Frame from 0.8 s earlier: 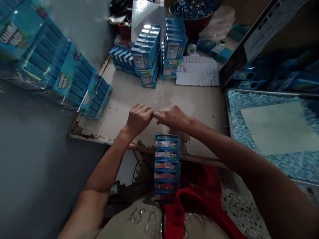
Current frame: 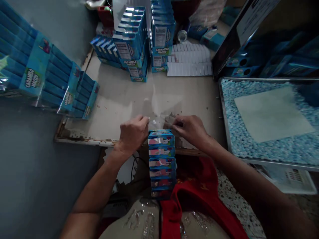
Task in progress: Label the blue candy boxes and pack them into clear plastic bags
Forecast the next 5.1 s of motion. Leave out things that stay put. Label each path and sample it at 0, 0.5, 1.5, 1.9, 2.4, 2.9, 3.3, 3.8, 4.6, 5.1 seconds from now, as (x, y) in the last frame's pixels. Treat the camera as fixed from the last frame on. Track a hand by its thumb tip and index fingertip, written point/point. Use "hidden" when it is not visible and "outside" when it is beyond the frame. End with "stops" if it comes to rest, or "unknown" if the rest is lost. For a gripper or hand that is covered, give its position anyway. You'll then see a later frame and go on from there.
tray of blue candy boxes: (162, 163) (162, 163) (162, 163) (163, 153) (163, 152) (164, 153) (170, 159) (172, 142) (168, 135) (170, 136)
clear plastic bag: (158, 108) (160, 107) (158, 108) (154, 103) (155, 105) (163, 119) (170, 149) (171, 141) (168, 134) (170, 136)
left hand: (145, 124)/(144, 129) (144, 139)/(147, 139) (146, 136)/(142, 135) (146, 131)/(146, 136) (147, 131)/(147, 135) (147, 147)/(148, 153) (153, 187)/(152, 194) (170, 173)/(163, 152) (160, 162)/(160, 155) (162, 177)/(146, 136)
right hand: (172, 127)/(173, 129) (178, 139)/(173, 138) (179, 137)/(175, 134) (174, 129)/(174, 132) (174, 125)/(175, 128) (178, 148)/(177, 153) (198, 193)/(195, 195) (185, 173)/(182, 152) (182, 162)/(177, 159) (201, 149)/(192, 131)

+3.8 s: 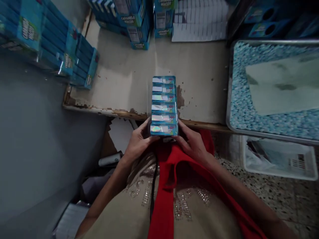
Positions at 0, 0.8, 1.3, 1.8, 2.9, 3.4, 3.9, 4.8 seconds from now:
tray of blue candy boxes: (164, 106) (161, 101) (161, 98) (97, 69) (86, 56) stops
tray of blue candy boxes: (130, 11) (130, 11) (130, 11) (130, 11) outside (137, 49) (147, 81) (160, 123)
clear plastic bag: (164, 106) (161, 101) (161, 98) (98, 69) (86, 58) stops
clear plastic bag: hidden hidden hidden hidden hidden (288, 80) (280, 90) (158, 74)
left hand: (160, 136)/(156, 119) (153, 128)/(154, 122) (147, 129)/(141, 102) (95, 80)/(88, 68) outside (125, 60)/(81, 50) unknown
right hand: (174, 137)/(174, 118) (173, 127)/(169, 125) (191, 111)/(187, 99) (103, 72)/(110, 62) (250, 88)/(264, 84) (265, 99)/(254, 102) (315, 74)/(308, 82) (160, 88)/(162, 91)

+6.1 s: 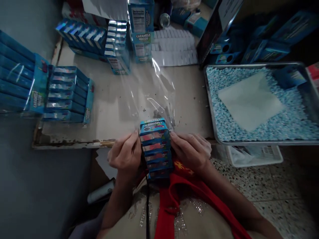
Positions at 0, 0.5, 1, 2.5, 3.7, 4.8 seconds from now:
tray of blue candy boxes: (157, 150) (157, 148) (153, 149) (162, 157) (165, 150) (171, 136)
clear plastic bag: (150, 93) (148, 94) (141, 93) (157, 101) (157, 99) (170, 134)
left hand: (138, 137)/(140, 133) (140, 124)/(139, 126) (138, 127)/(141, 127) (146, 140)/(145, 144) (151, 141)/(152, 139) (169, 170)/(162, 146)
right hand: (172, 138)/(168, 137) (169, 124)/(167, 126) (165, 119)/(166, 121) (179, 136)/(177, 141) (181, 138)/(177, 140) (183, 167)/(185, 143)

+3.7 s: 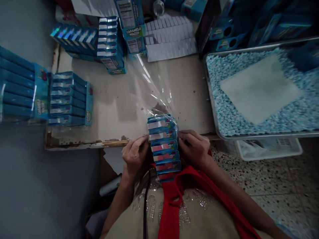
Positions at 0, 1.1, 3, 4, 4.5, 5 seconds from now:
tray of blue candy boxes: (164, 148) (170, 133) (47, 85) (40, 86) stops
tray of blue candy boxes: (112, 45) (112, 45) (112, 45) (133, 101) (146, 136) (149, 150)
clear plastic bag: (154, 96) (168, 129) (51, 85) (41, 89) stops
clear plastic bag: hidden hidden hidden hidden (262, 78) (259, 42)
left hand: (148, 140)/(149, 139) (167, 168)/(160, 145) (11, 102)/outside unknown
right hand: (179, 136)/(175, 137) (182, 164)/(183, 140) (17, 104)/(28, 86) (244, 105)/(252, 98) (249, 101)/(244, 102) (235, 77)/(234, 88)

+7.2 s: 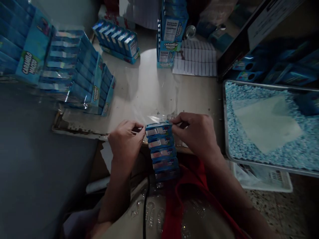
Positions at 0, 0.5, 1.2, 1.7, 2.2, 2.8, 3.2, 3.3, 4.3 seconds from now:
tray of blue candy boxes: (162, 151) (162, 154) (162, 152) (164, 153) (171, 157) (170, 156) (172, 157) (172, 156) (179, 149)
clear plastic bag: (157, 100) (157, 98) (153, 93) (166, 99) (178, 106) (176, 105) (182, 110) (186, 111) (189, 120)
left hand: (143, 127)/(144, 129) (145, 135)/(142, 137) (147, 132)/(147, 132) (151, 138)/(151, 139) (162, 145)/(161, 147) (159, 142)/(161, 140) (161, 141)/(162, 142) (162, 144)/(163, 144) (171, 147)/(174, 146)
right hand: (175, 125)/(170, 126) (175, 128)/(173, 128) (175, 132)/(172, 132) (181, 140)/(179, 144) (192, 149)/(189, 155) (187, 142)/(186, 144) (190, 146)/(187, 150) (190, 149)/(187, 154) (199, 146)/(196, 147)

